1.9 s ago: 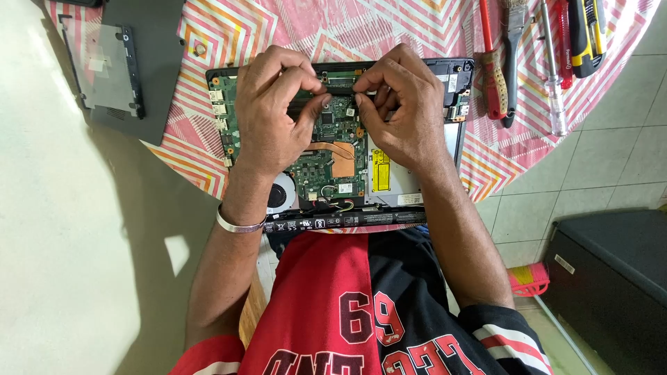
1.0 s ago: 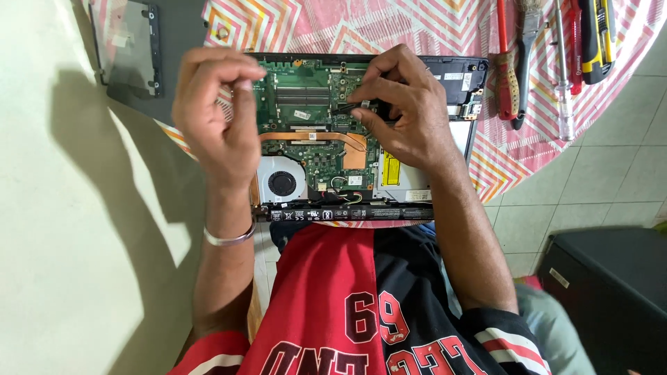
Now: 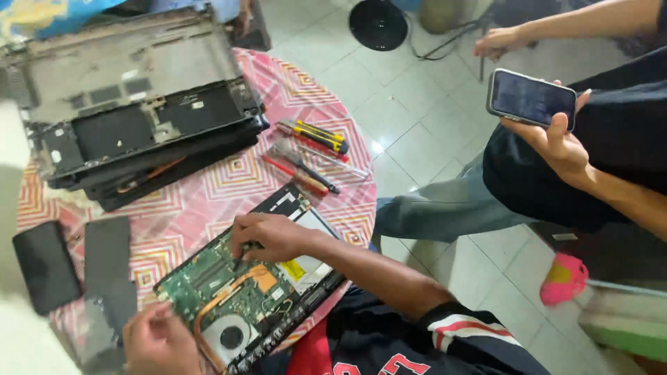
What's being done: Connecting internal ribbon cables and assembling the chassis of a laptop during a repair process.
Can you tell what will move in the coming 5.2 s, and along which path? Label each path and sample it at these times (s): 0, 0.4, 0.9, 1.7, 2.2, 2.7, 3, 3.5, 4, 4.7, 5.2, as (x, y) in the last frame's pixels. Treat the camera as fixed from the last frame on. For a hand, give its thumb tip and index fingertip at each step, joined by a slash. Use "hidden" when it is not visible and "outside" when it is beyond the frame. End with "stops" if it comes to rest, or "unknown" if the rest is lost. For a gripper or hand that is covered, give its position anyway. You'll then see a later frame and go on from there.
short black ribbon cable: (239, 260) (288, 230) (288, 224) (287, 226) (281, 229) (285, 227) stops
drive caddy with translucent sheet: (101, 331) (101, 331) (101, 331) (101, 331) (101, 331) (101, 331) (101, 331) (101, 331) (101, 331) (101, 331) (153, 233)
left hand: (167, 311)/(173, 309) (269, 231)/(267, 227) (282, 228)/(276, 226) (279, 225)/(278, 226) (268, 230)/(272, 216) (273, 230)/(269, 218) (230, 238)/(235, 229) (208, 258)/(210, 254) (202, 257)/(207, 253) (169, 271)/(157, 269) (169, 251)/(165, 249)
right hand: (238, 261)/(236, 257) (297, 225)/(295, 220) (298, 222)/(292, 219) (295, 219)/(293, 223) (291, 222)/(290, 220) (297, 220)/(285, 211) (353, 185)/(346, 178) (377, 180)/(367, 171) (380, 187)/(367, 172) (382, 190)/(371, 173) (387, 182)/(385, 163)

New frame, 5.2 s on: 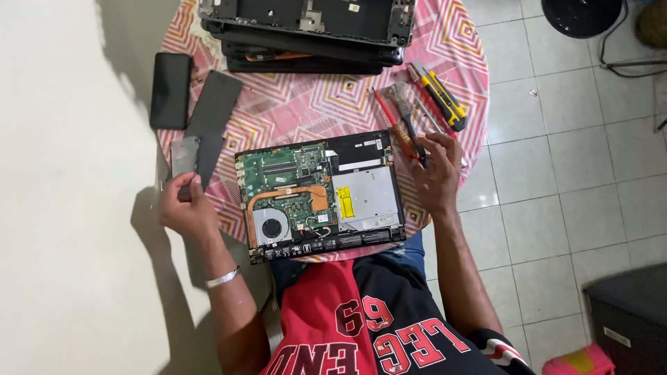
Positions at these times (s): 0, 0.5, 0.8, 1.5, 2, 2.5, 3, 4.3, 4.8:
drive caddy with translucent sheet: (184, 157) (296, 155) (357, 153) (359, 145) (371, 159) (359, 155) (357, 143) (355, 145) (357, 150)
left hand: (196, 177)/(192, 175) (271, 180)/(269, 172) (324, 154)/(328, 151) (335, 141)/(332, 137) (350, 167)/(347, 160) (327, 148)/(327, 143) (331, 140)/(332, 138) (324, 132)/(330, 131) (329, 143)/(336, 144)
right hand: (415, 160)/(417, 140) (378, 160)/(385, 126) (376, 146)/(376, 136) (380, 146)/(379, 126) (386, 160)/(387, 149) (389, 156)/(387, 141) (377, 160)/(374, 152) (368, 155)/(366, 150) (370, 161)/(367, 158)

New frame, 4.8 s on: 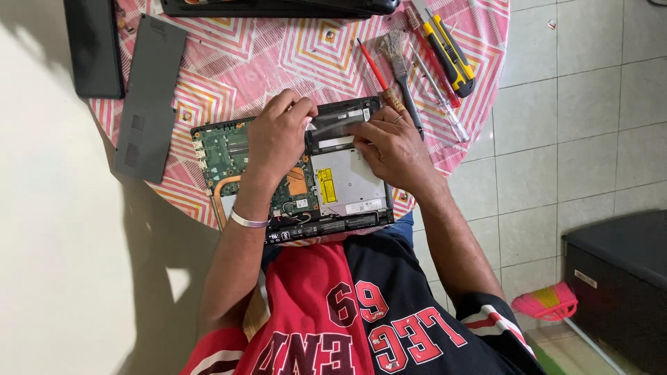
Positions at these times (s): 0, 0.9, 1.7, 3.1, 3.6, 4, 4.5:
left hand: (306, 115)/(313, 116) (286, 110)/(294, 104) (274, 164)/(282, 148) (323, 132)/(343, 131) (324, 138)/(352, 137) (229, 147)/(244, 120) (194, 184)/(196, 167)
right hand: (355, 142)/(351, 137) (367, 108)/(357, 94) (346, 158)/(339, 151) (384, 127)/(374, 112) (387, 128)/(377, 122) (404, 175)/(401, 159) (386, 178)/(387, 165)

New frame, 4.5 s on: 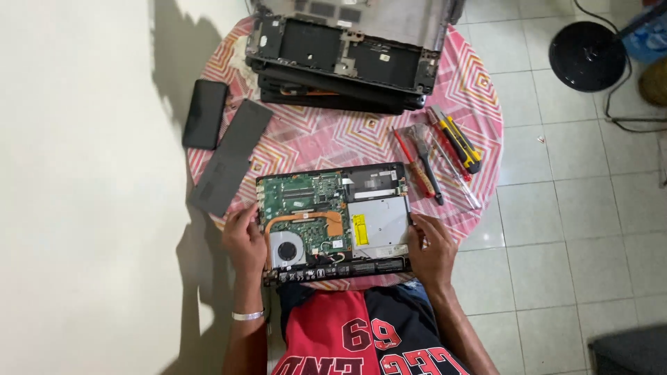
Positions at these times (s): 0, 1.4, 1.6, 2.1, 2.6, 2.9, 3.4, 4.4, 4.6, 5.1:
dark gray laptop bottom cover: (350, 36) (350, 36) (350, 36) (350, 36) (350, 36) (350, 36) (351, 7) (331, 238) (336, 229) (331, 219)
left hand: (251, 219)/(257, 205) (244, 213)/(251, 199) (248, 214)/(253, 199) (216, 222)/(195, 209) (209, 208)/(192, 200) (210, 109)/(208, 91) (251, 41)/(241, 14) (238, 186)/(238, 185) (243, 189)/(248, 191) (257, 196)/(260, 182)
right hand: (412, 228)/(412, 217) (411, 210)/(411, 203) (407, 195)/(403, 188) (398, 190)/(392, 184) (404, 178)/(405, 167) (445, 48)/(460, 39) (442, 30)/(443, 21) (405, 210)/(402, 193) (409, 211)/(407, 187) (402, 207)/(397, 184)

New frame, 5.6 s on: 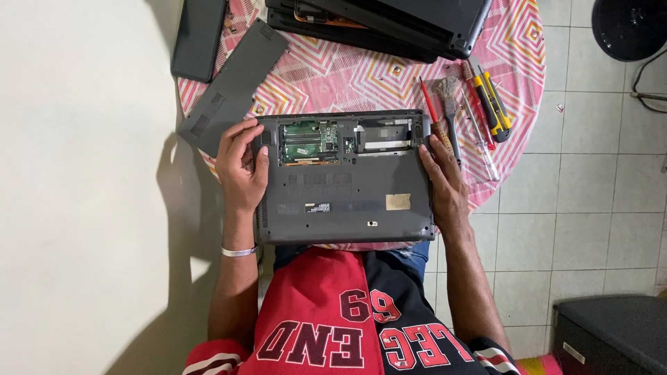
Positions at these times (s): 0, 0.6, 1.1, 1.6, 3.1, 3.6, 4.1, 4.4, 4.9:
dark gray laptop bottom cover: (345, 178) (329, 153) (314, 61) (300, 39) (245, 46) (232, 49) (229, 53) (229, 54) (225, 57)
left hand: (263, 145)/(262, 130) (225, 127)/(244, 106) (249, 103)/(238, 114) (245, 97)/(236, 108) (245, 96)/(231, 80) (242, 94)/(235, 86) stops
right hand: (426, 168)/(419, 144) (418, 131)/(420, 108) (416, 67)/(425, 84) (418, 85)/(414, 78) (312, 104)/(305, 105) (310, 101)/(305, 107) (302, 106)/(301, 108) (298, 101)/(296, 106) (303, 99)/(298, 106)

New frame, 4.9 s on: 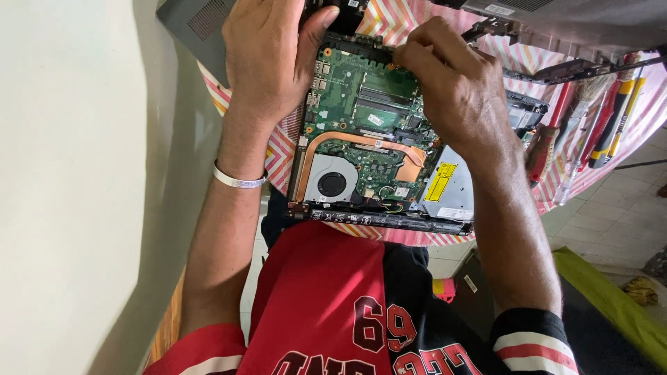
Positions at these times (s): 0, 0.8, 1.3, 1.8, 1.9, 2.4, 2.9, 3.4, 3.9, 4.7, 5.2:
dark gray laptop bottom cover: (495, 19) (521, 36) (485, 15) (492, 20) (495, 20) (490, 25) (484, 32) (483, 36) (485, 36) (482, 38) (488, 37)
left hand: (330, 6)/outside (330, 11)/outside (388, 65)/(421, 60) (415, 70)/(436, 68) (417, 72)/(438, 72) (413, 79)/(420, 79) (407, 77)/(414, 74) (404, 74)/(413, 74) (413, 77)/(418, 92) (405, 70)/(415, 77) (409, 73)/(420, 76)
right hand: (418, 44)/(402, 55) (594, 127)/(625, 124) (570, 93)/(600, 85) (580, 95)/(609, 86) (582, 95)/(608, 87) (579, 95)/(609, 87) (577, 94)/(605, 88) (582, 94)/(605, 89) (582, 96)/(610, 90) (582, 97)/(602, 91) (587, 97)/(602, 91)

